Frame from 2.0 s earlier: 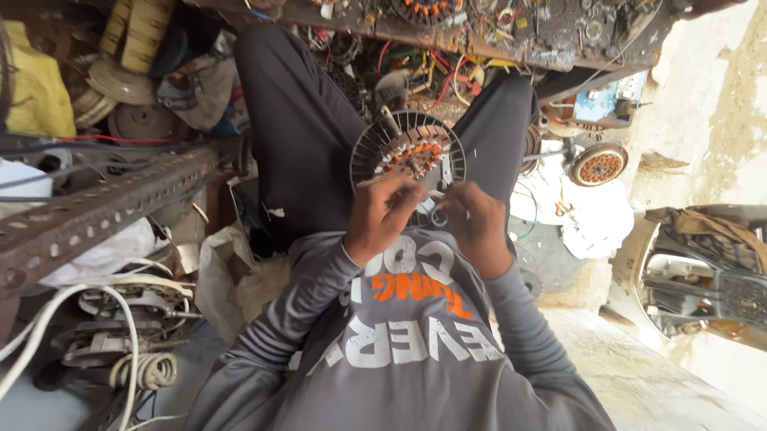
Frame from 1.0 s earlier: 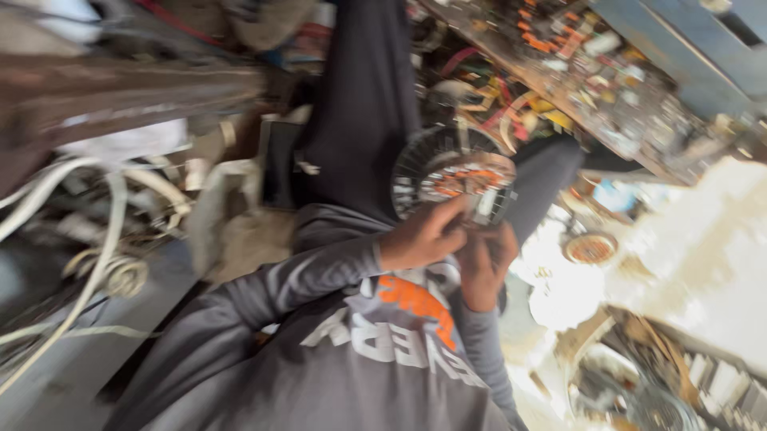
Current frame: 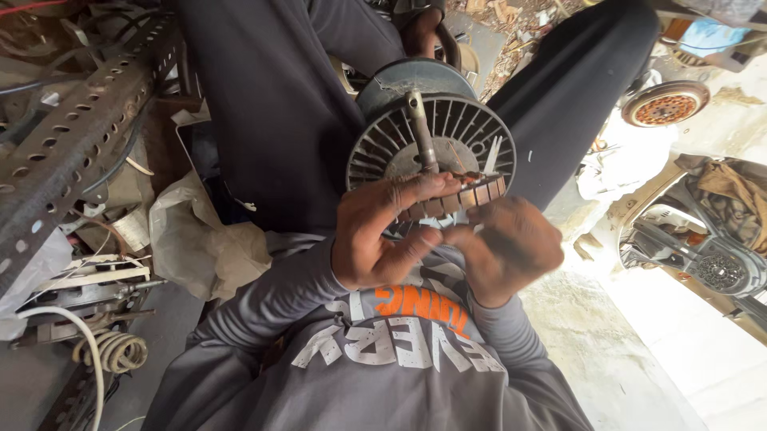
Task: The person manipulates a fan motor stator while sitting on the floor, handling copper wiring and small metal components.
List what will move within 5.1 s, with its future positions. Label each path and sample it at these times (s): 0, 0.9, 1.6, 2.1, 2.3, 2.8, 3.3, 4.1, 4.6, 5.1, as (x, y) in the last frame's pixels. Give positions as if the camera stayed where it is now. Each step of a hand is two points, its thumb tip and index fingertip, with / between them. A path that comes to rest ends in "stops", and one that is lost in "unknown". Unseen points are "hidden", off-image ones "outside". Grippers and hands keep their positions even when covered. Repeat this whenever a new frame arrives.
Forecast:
copper-wound fan stator with shaft: (453, 198) (449, 195) (453, 181) (461, 177) (456, 180) (455, 184) (457, 187) (457, 183) (455, 184) (468, 192)
left hand: (437, 231)/(439, 177) (451, 218)/(419, 162) (469, 202)/(429, 165) (452, 211)/(414, 135) (447, 213)/(409, 141) (455, 221)/(406, 132) (462, 216)/(437, 157) (454, 212)/(431, 146) (456, 222)/(434, 160) (443, 208)/(431, 168)
right hand: (450, 223)/(475, 210) (462, 201)/(489, 185) (472, 197)/(496, 175) (496, 203)/(513, 183) (482, 198)/(506, 180) (485, 195)/(509, 175) (454, 200)/(492, 167) (485, 188)/(510, 175) (486, 191)/(509, 174) (473, 206)/(479, 185)

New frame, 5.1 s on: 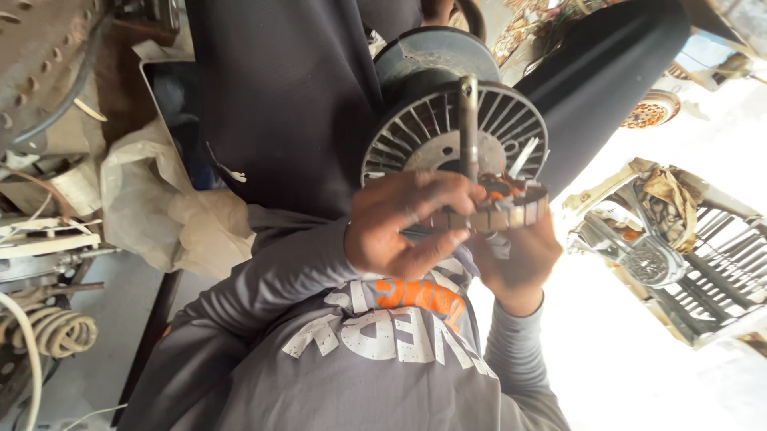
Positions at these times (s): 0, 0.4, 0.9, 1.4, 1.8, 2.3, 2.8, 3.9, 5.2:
copper-wound fan stator with shaft: (482, 206) (487, 202) (506, 183) (506, 183) (506, 183) (506, 183) (506, 183) (497, 182) (492, 181)
small white insulation strip: hidden hidden (482, 266) (487, 263) (491, 279) (481, 277) (462, 265) hidden hidden
left hand: (461, 227)/(467, 190) (465, 227)/(465, 161) (474, 287)/(474, 262) (484, 280)/(477, 271) (489, 286)/(484, 278) (477, 288)/(474, 280) (447, 262)/(451, 264) (485, 210)/(510, 178) (509, 220)/(494, 197)
right hand: (478, 216)/(489, 196) (459, 231)/(464, 228) (483, 263)/(494, 262) (485, 265)/(488, 258) (491, 273)/(494, 272) (484, 272)/(486, 275) (464, 268)/(465, 274) (509, 215)/(547, 207) (507, 202)/(541, 182)

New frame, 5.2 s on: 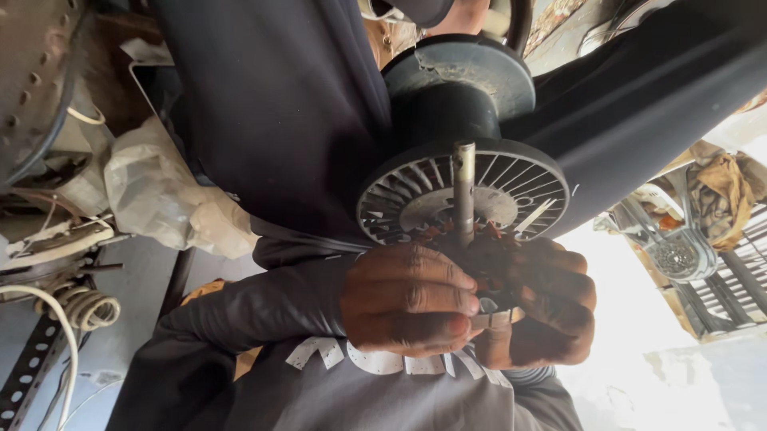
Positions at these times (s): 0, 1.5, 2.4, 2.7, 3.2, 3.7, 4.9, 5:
copper-wound fan stator with shaft: (473, 278) (501, 316) (488, 271) (488, 271) (488, 271) (495, 284) (504, 315) (507, 316)
small white insulation strip: hidden hidden (475, 364) (469, 375) (457, 398) hidden (497, 337) (496, 343)
left hand: (479, 338)/(463, 322) (452, 367)/(448, 348) (471, 397)/(467, 390) (457, 379)/(459, 377) (440, 388)/(438, 383) (474, 363)/(505, 362) (497, 344)/(481, 349) (496, 337)/(483, 338)
right hand: (487, 302)/(524, 287) (476, 317)/(485, 327) (476, 342)/(479, 347) (470, 361)/(464, 368) (460, 415)/(477, 417) (498, 322)/(516, 326) (491, 329)/(524, 332) (489, 325)/(526, 336)

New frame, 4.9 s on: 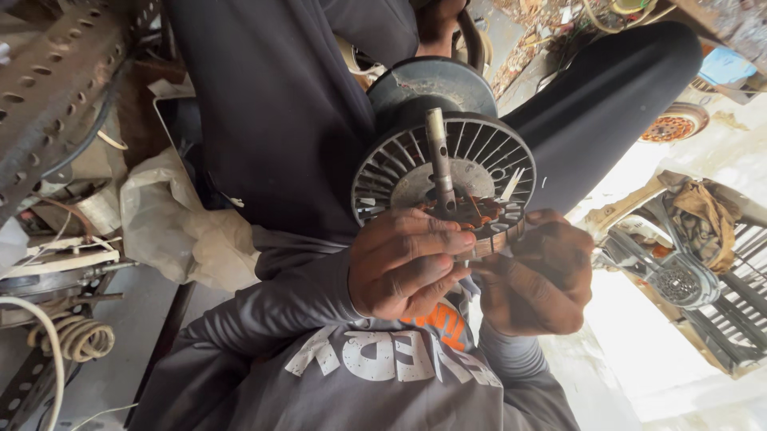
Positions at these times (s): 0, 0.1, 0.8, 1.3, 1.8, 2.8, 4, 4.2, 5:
copper-wound fan stator with shaft: (465, 230) (466, 227) (433, 195) (425, 187) (450, 248) (630, 389) hidden hidden hidden
copper-wound fan stator with shaft: hidden hidden hidden hidden hidden outside outside outside (588, 109)
left hand: (468, 273)/(447, 259) (468, 270)/(448, 251) (461, 271)/(440, 255) (473, 279)/(465, 266) (464, 269)/(447, 220) (585, 380)/(623, 254) unknown
right hand: (460, 257)/(489, 255) (457, 252)/(490, 257) (454, 261)/(485, 241) (474, 268)/(502, 239) (491, 247)/(509, 235) (656, 344)/(678, 280) (637, 237)/(635, 223) (624, 236)/(623, 222) (657, 309)/(714, 268)

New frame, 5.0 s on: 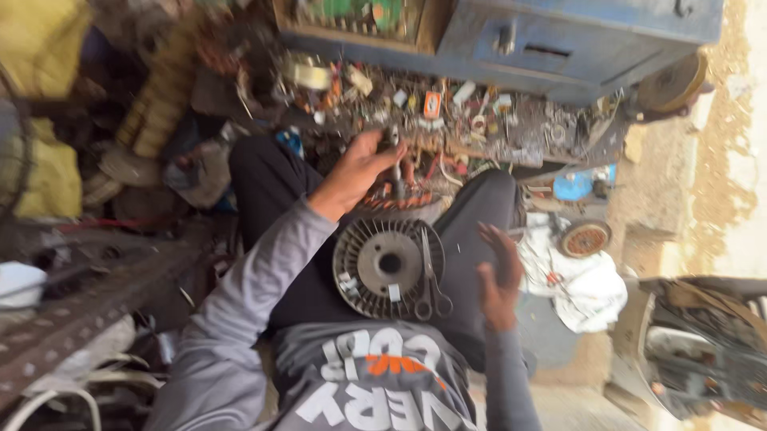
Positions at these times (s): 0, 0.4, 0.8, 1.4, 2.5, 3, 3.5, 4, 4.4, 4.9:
copper-wound fan stator with shaft: (397, 194) (374, 248) (368, 247) (368, 247) (368, 247) (370, 246) (374, 252) (376, 248) (373, 242) (371, 243)
small white insulation strip: hidden hidden hidden hidden (358, 286) (400, 264) (372, 253) (367, 249) (362, 246) hidden
left hand: (398, 153)/(404, 155) (347, 212)/(358, 202) (297, 245)/(301, 233) (313, 279)/(312, 274) (355, 279)/(352, 273) (361, 241)/(347, 217) (347, 250)/(349, 229) (353, 250)/(345, 240) (356, 246)/(349, 239) (356, 246)/(351, 234)
right hand: (481, 264)/(494, 232) (393, 239)/(386, 228) (396, 254)/(401, 252) (400, 295)/(406, 278) (359, 286)/(371, 265) (397, 259)/(400, 245) (375, 251)/(379, 243) (379, 244)/(372, 237) (373, 239)/(364, 231) (373, 247)/(367, 238)

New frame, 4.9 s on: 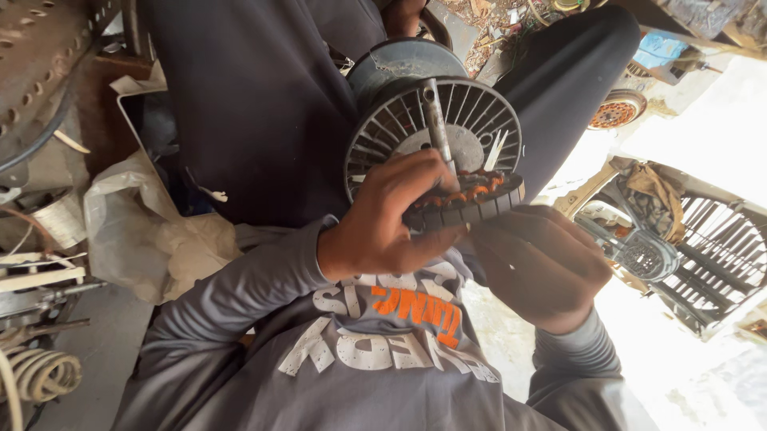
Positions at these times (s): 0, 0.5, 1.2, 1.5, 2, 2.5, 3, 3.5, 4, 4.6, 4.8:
left hand: (463, 232)/(451, 194) (482, 235)/(459, 202) (466, 224)/(476, 195) (470, 237)/(483, 195) (374, 201)/(378, 187) (368, 204)/(367, 193) (401, 244)/(407, 239) (411, 240)/(413, 230) (404, 236)/(403, 236) (419, 250)/(413, 240) (417, 247)/(413, 237)
right hand: (483, 230)/(486, 222) (492, 217)/(528, 200) (468, 210)/(497, 223) (485, 230)/(489, 231) (488, 262)/(496, 263) (491, 274)/(496, 273) (415, 272)/(428, 253) (416, 235)/(426, 227) (410, 239)/(420, 231) (418, 239)/(418, 230) (414, 238)/(431, 230)

